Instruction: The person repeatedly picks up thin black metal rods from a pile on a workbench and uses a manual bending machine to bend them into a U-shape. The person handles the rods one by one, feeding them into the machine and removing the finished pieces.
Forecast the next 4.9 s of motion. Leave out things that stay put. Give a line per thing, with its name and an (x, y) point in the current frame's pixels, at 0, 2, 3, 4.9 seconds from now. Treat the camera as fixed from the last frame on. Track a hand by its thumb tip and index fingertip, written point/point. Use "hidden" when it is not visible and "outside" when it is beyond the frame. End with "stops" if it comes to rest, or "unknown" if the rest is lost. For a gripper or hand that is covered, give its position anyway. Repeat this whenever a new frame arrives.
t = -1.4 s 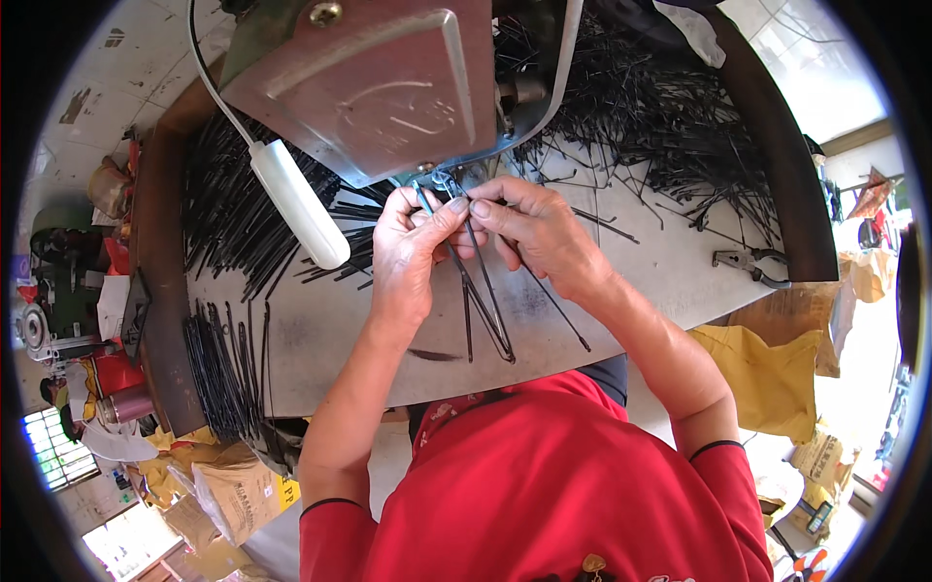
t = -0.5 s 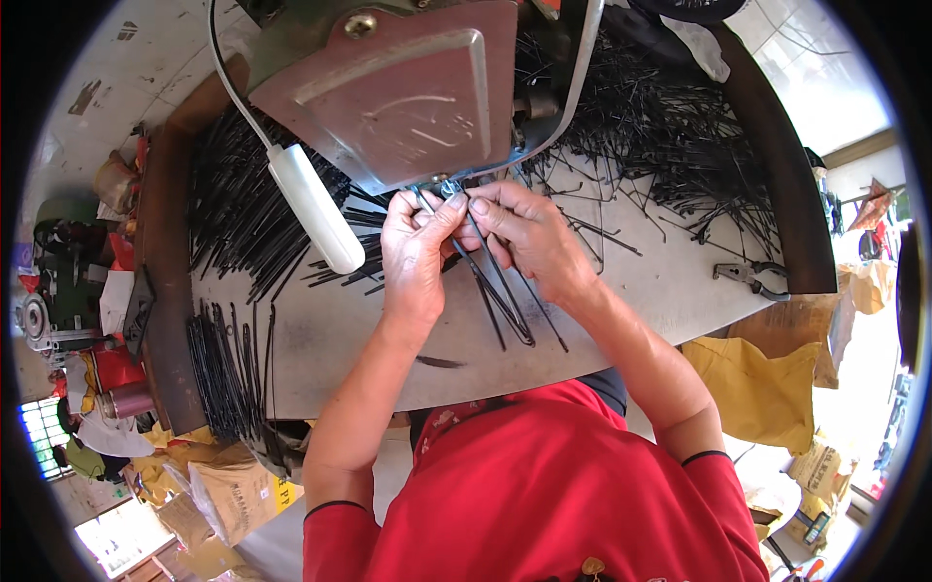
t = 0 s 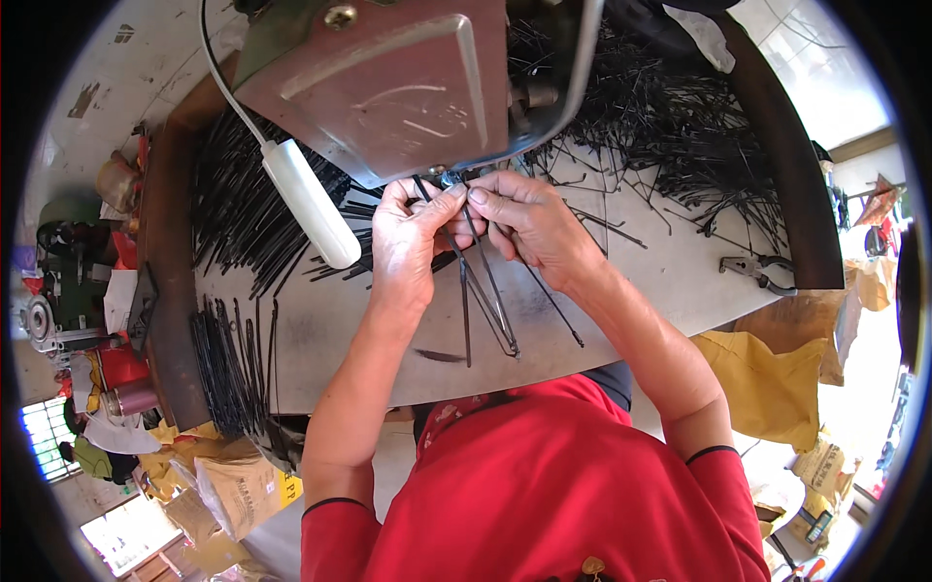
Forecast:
right hand: (477, 195)/(467, 209) outside (610, 220)/(624, 215) unknown

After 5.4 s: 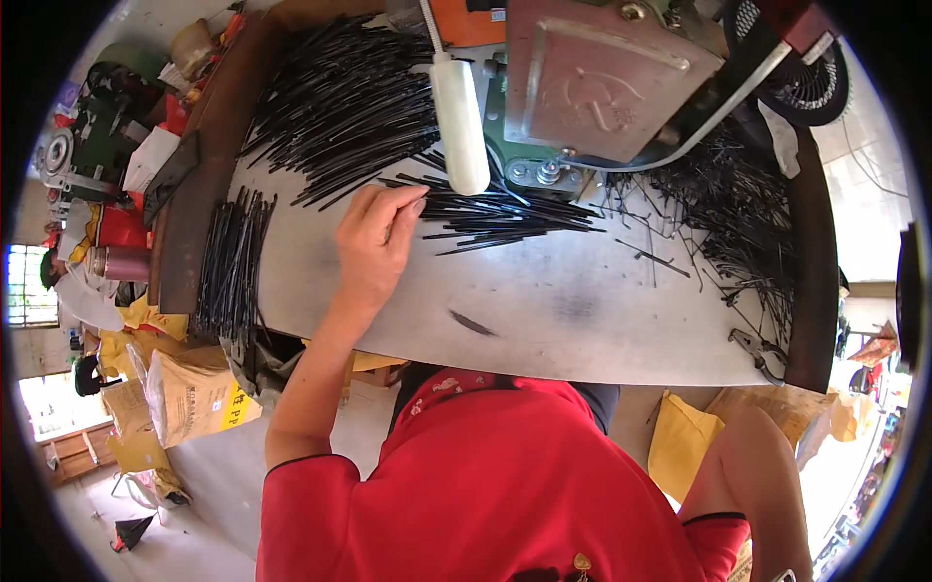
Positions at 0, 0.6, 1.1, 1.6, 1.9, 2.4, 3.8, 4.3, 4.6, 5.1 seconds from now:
short black metal rod: hidden hidden (529, 188) (530, 184) (532, 185) (532, 186) (532, 235) (565, 293) (517, 326) (576, 288)
thin hooked black wire: hidden (816, 443) (549, 190) (549, 183) (548, 183) (548, 181) hidden hidden (506, 319) (558, 267)
long black folding metal rib: hidden hidden hidden hidden hidden hidden hidden hidden (306, 198) (349, 178)
left hand: (417, 204)/(420, 192) (449, 187)/(452, 171) (529, 179)/(532, 163) (526, 174)/(529, 161) (528, 177)/(533, 166) (530, 175)/(533, 164) (536, 190)/(533, 184) (404, 167)/(404, 155) (382, 164)/(382, 153) (379, 167)/(383, 151)

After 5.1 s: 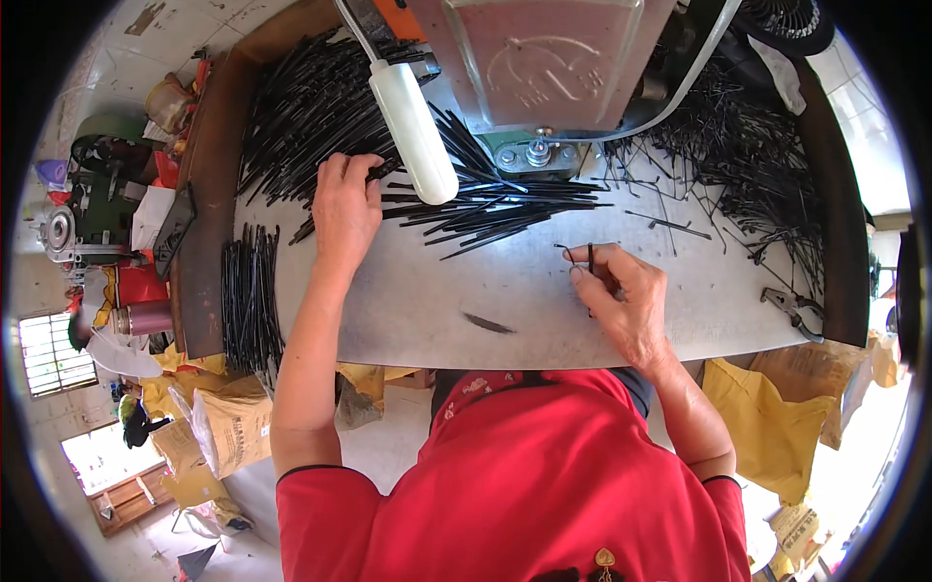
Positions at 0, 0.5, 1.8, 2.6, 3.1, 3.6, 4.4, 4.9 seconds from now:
short black metal rod: (590, 271) (611, 264) (557, 202) (554, 199) (554, 199) (559, 197) (555, 210) (550, 223)
thin hooked black wire: (568, 252) (598, 231) (543, 161) (541, 163) (542, 158) hidden hidden hidden
long black folding metal rib: (342, 198) (348, 194) (503, 241) (513, 242) (514, 242) (471, 242) (520, 221) (532, 237)
left hand: (371, 181)/(370, 164) (365, 188)/(363, 171) (518, 167)/(517, 145) (524, 171)/(524, 146) (522, 169)/(525, 147) (510, 161)/(508, 151) (498, 232)/(517, 207) (528, 260)/(529, 227)
right hand: (581, 276)/(579, 258) (604, 250)/(597, 238) (554, 169)/(542, 172) (550, 176)/(545, 175) (550, 170)/(544, 176) (549, 167)/(548, 182) (548, 223)/(533, 203) (553, 228)/(546, 212)

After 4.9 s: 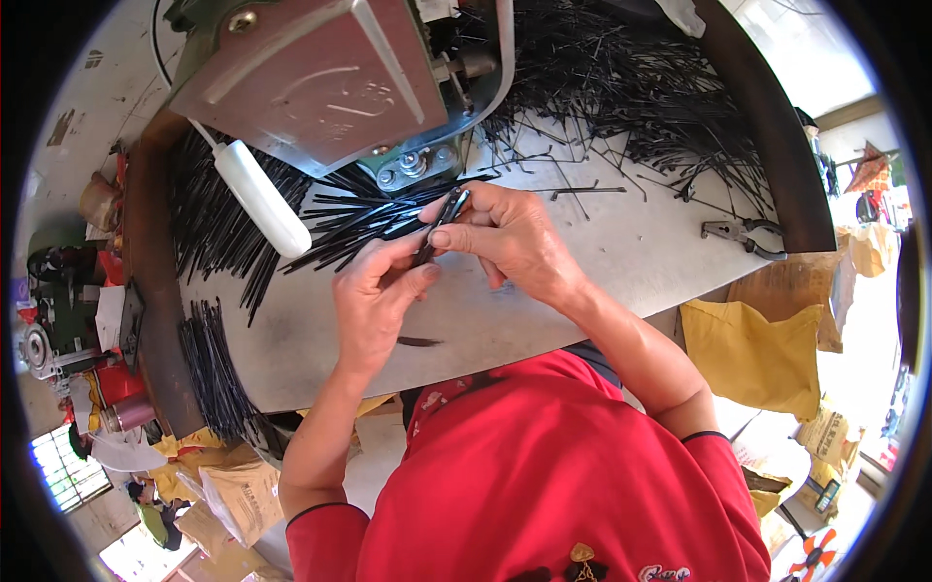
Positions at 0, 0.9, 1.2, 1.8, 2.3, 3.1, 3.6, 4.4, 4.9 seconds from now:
short black metal rod: (441, 228) (472, 157) (478, 153) (475, 156) (471, 152) hidden hidden hidden (412, 297)
long black folding metal rib: (425, 247) (360, 183) (367, 189) (371, 188) (366, 187) (362, 175) (368, 213) (406, 280) (413, 267)
left hand: (432, 270)/(426, 237) (355, 184)/(346, 182) (361, 186)/(362, 186) (363, 190)/(363, 188) (360, 188)/(361, 187) (358, 177)/(352, 171) (295, 188)/(308, 181) (376, 197)/(377, 192) (408, 171)/(408, 165)
right hand: (438, 234)/(433, 219) (485, 148)/(477, 150) (492, 142)/(483, 147) (485, 149)/(477, 148) (478, 147)/(472, 144) (492, 117)/(480, 123) (595, 194)/(595, 187) (617, 171)/(604, 144) (433, 171)/(435, 184)

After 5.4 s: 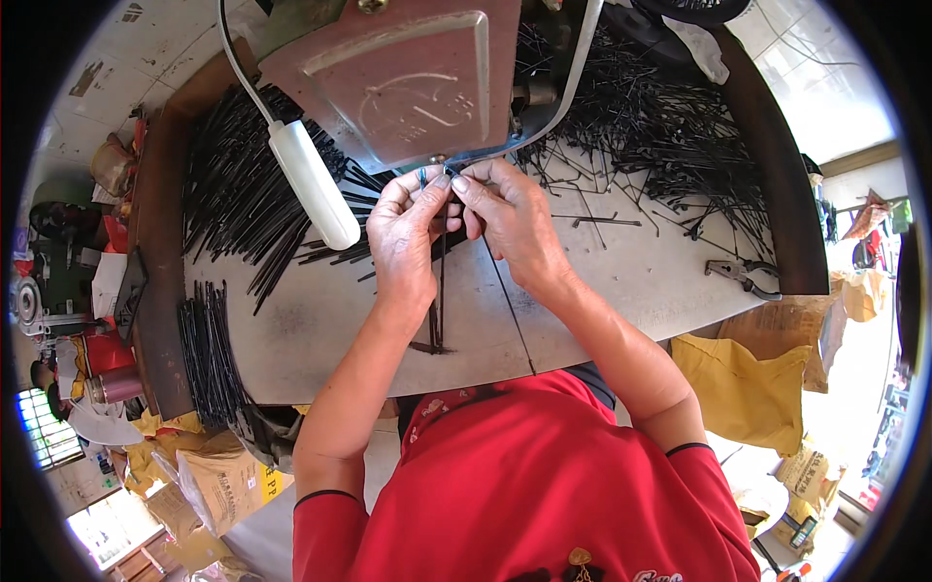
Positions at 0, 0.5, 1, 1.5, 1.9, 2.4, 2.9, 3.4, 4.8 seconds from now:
short black metal rod: (433, 308) (424, 306) (461, 314) (473, 298) (472, 302) (459, 307) (434, 339) hidden hidden
long black folding metal rib: (441, 276) (442, 275) (481, 283) (489, 263) (490, 266) (482, 268) (454, 313) (245, 342) (241, 344)
long thin black rod: (504, 288) (520, 286) (523, 286) (523, 275) (521, 276) (538, 268) (520, 305) hidden hidden
thin hooked black wire: (594, 220) (594, 220) (594, 220) (594, 220) (594, 220) (594, 220) (594, 220) (594, 220) (545, 289)
left hand: (441, 180)/(441, 174) (441, 184)/(437, 187) (457, 195)/(441, 202) (449, 182)/(433, 190) (451, 182)/(434, 193) (452, 179)/(436, 188) (435, 208)/(417, 215) (241, 307)/(226, 288) (413, 290)/(406, 266)
right hand: (464, 183)/(461, 193) (462, 186)/(461, 195) (481, 209)/(470, 216) (473, 188)/(460, 198) (475, 191)/(459, 197) (473, 183)/(465, 199) (460, 217)/(451, 227) (616, 228)/(615, 223) (565, 286)/(562, 278)

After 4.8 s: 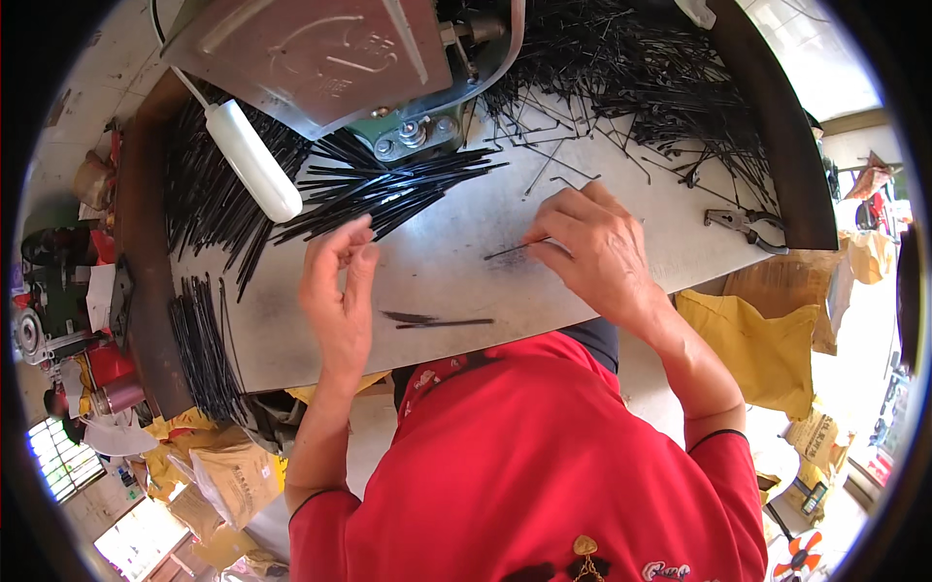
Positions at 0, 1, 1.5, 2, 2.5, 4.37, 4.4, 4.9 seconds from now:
short black metal rod: (444, 323) (400, 156) (402, 156) (402, 150) (417, 176) (448, 175) stops
thin hooked black wire: (524, 246) (420, 150) (419, 149) (418, 148) (419, 154) (422, 141) stops
left hand: (383, 259)/(374, 234) (401, 153)/(400, 134) (400, 154)/(401, 133) (399, 154)/(403, 137) (411, 160)/(410, 148) (398, 150)/(397, 132) stops
right hand: (549, 241)/(545, 233) (441, 168)/(443, 151) (441, 163)/(443, 149) (441, 163)/(442, 153) (444, 165)/(441, 157) (437, 155)/(431, 160) stops

